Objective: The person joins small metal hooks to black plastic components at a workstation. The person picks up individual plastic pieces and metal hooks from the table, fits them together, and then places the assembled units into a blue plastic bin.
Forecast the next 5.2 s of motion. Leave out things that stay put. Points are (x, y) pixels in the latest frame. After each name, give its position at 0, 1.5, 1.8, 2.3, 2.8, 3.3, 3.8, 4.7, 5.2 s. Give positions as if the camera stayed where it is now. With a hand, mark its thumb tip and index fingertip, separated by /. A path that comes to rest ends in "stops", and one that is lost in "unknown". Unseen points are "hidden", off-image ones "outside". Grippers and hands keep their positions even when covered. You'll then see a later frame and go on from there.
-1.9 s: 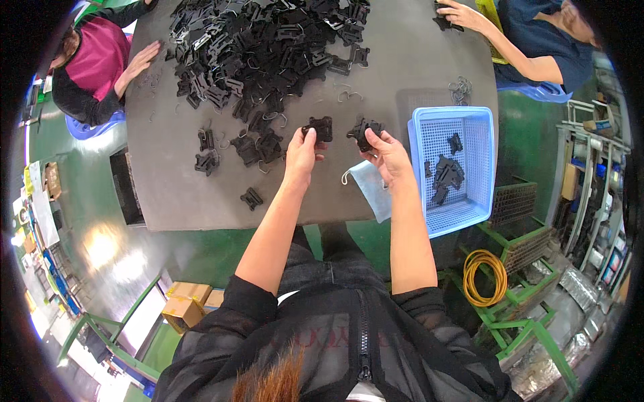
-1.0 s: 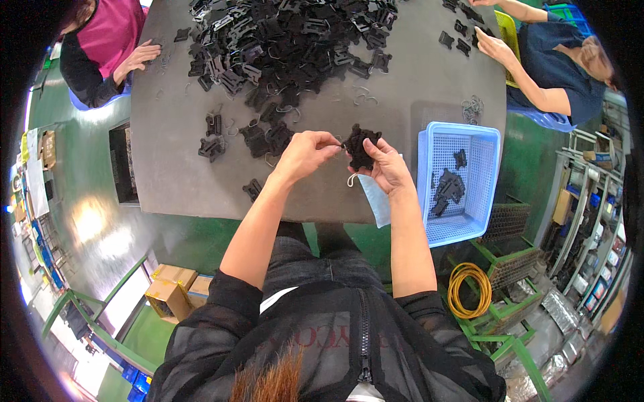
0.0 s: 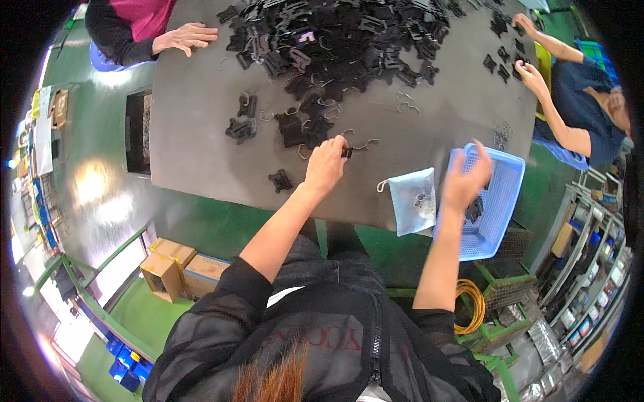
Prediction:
small bunch of black plastic plates: (240, 130) (222, 141) (231, 148) (257, 151) (481, 203) hidden hidden hidden hidden
small bunch of black plastic plates: (247, 105) (247, 105) (242, 132) (275, 124) (480, 223) hidden hidden hidden hidden
black plastic plate: hidden hidden hidden hidden (291, 123) (294, 125) (264, 143) (287, 169) hidden
stack of black plastic plates: hidden hidden hidden hidden (316, 132) (320, 129) (313, 129) (323, 125) (349, 169)
left hand: (345, 159)/(343, 145) (227, 138)/(225, 129) (231, 146)/(231, 140) (259, 140)/(266, 127) (482, 211)/(475, 186) (296, 132)/(289, 115) (275, 144)/(272, 139) (281, 182)/(280, 170) (297, 185)/(291, 173)
right hand: (460, 153)/(473, 142) (265, 112)/(280, 97) (248, 132)/(259, 122) (274, 130)/(280, 116) (472, 224)/(487, 224) (318, 136)/(341, 129) (316, 135)/(335, 120) (318, 137)/(328, 123) (357, 155)/(349, 155)

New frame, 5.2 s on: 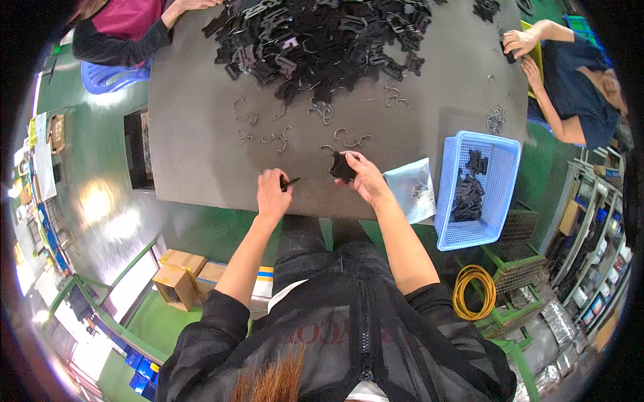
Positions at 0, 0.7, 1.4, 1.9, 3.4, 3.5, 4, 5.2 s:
black plastic plate: (289, 183) (401, 142) (408, 134) hidden hidden hidden hidden hidden
stack of black plastic plates: (342, 167) (477, 188) hidden hidden hidden hidden hidden hidden
bunch of loose metal hooks: (257, 131) (257, 131) (254, 131) (259, 147) hidden hidden hidden hidden
left hand: (295, 188)/(288, 177) (398, 114)/(395, 86) (300, 132)/(294, 109) (407, 125)/(410, 100) (153, 129)/(151, 131) (167, 115)/(163, 115) (267, 73)/(263, 62) (291, 114)/(288, 118)
right hand: (349, 152)/(342, 153) (493, 187)/(484, 180) (404, 131)/(419, 118) (449, 156)/(455, 156) (411, 154)/(422, 145) (350, 101)/(354, 90) (281, 63)/(283, 60) (309, 138)/(313, 129)

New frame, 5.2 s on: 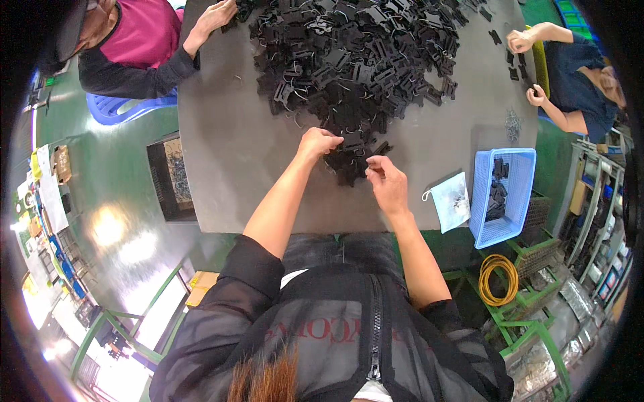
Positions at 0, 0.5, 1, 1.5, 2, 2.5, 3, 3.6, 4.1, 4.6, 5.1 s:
left hand: (341, 140)/(335, 143) (333, 148)/(327, 148) (335, 155)/(330, 153) (325, 149)/(321, 156) (310, 136)/(308, 138) (286, 144)/(288, 140) (322, 149)/(321, 137) (322, 153)/(314, 156) (319, 153)/(317, 162) (325, 148)/(323, 155) (323, 157)/(316, 162)
right hand: (371, 167)/(374, 159) (385, 127)/(390, 125) (386, 117)/(390, 120) (408, 127)/(411, 125) (418, 143)/(416, 141) (337, 137)/(344, 132) (359, 144)/(360, 143) (343, 103)/(345, 100) (361, 92)/(366, 88) (398, 129)/(398, 132) (375, 94)/(379, 91)

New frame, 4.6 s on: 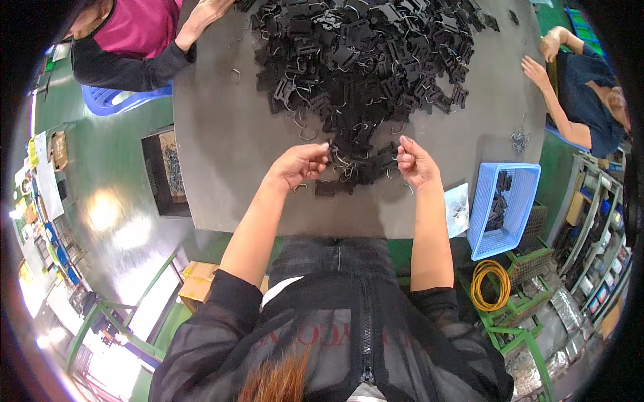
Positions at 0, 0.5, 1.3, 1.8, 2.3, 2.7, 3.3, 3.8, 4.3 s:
left hand: (326, 150)/(323, 157) (323, 159)/(315, 165) (331, 155)/(328, 152) (321, 144)/(318, 141) (350, 146)/(351, 139) (327, 146)/(327, 141) (300, 156)/(300, 149) (350, 173)/(344, 167) (321, 172)/(327, 168)
right hand: (403, 134)/(403, 138) (382, 97)/(386, 93) (394, 136)/(397, 132) (357, 125)/(366, 125) (396, 134)/(396, 146) (392, 149)/(401, 143) (348, 165)/(353, 163) (393, 165)/(397, 163) (385, 179)/(392, 174)

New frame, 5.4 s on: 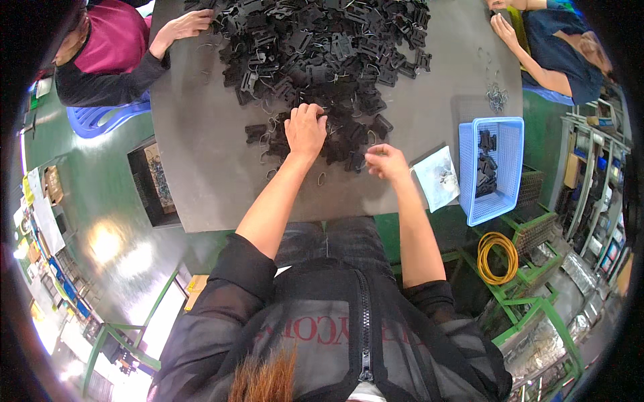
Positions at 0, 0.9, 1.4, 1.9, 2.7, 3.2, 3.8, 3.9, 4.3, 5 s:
stack of black plastic plates: hidden hidden hidden hidden hidden hidden (377, 126) (377, 125) (400, 137) (507, 175)
left hand: (323, 118)/(319, 112) (315, 139)/(317, 141) (291, 126)/(282, 106) (339, 161)/(329, 146) (325, 163)/(321, 156) (311, 150)/(310, 146) (348, 127)/(335, 116) (344, 126)/(334, 115) (336, 123)/(322, 108) (337, 129)/(327, 113)
right hand: (369, 151)/(372, 147) (337, 151)/(340, 149) (353, 155)/(354, 163) (376, 140)/(377, 141) (381, 149)/(383, 139) (364, 107)/(384, 93) (376, 136)/(392, 114) (373, 135)/(387, 118) (395, 133)/(395, 132) (504, 169)/(511, 167)

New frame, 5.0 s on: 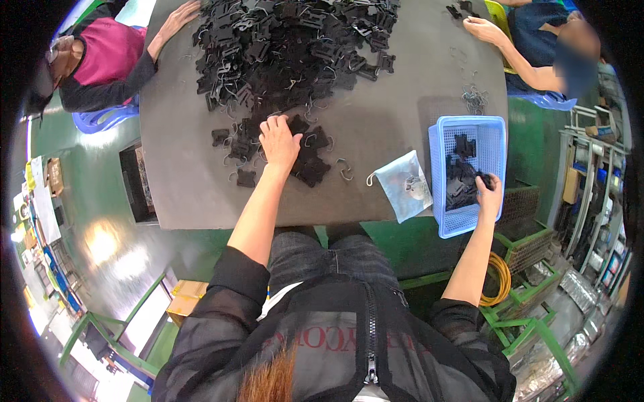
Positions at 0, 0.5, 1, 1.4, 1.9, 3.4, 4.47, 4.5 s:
bunch of black plastic plates: (310, 168) (310, 168) (306, 173) (302, 177) (323, 175) (466, 179) hidden hidden
small cluster of black plastic plates: hidden hidden (296, 152) (296, 152) (296, 152) (296, 152) (283, 156) (282, 156)
left hand: (298, 135)/(287, 119) (279, 157)/(274, 153) (294, 177)/(293, 171) (290, 181)/(293, 178) (289, 191)/(294, 186) (422, 190)/(420, 167) (291, 191)/(289, 190) (285, 188)/(285, 187)
right hand: (482, 175)/(491, 172) (327, 141)/(323, 119) (316, 180)/(328, 159) (309, 182)/(320, 163) (321, 175)/(331, 161) (469, 181)/(472, 177) (288, 162)/(301, 141) (287, 163)/(299, 142)

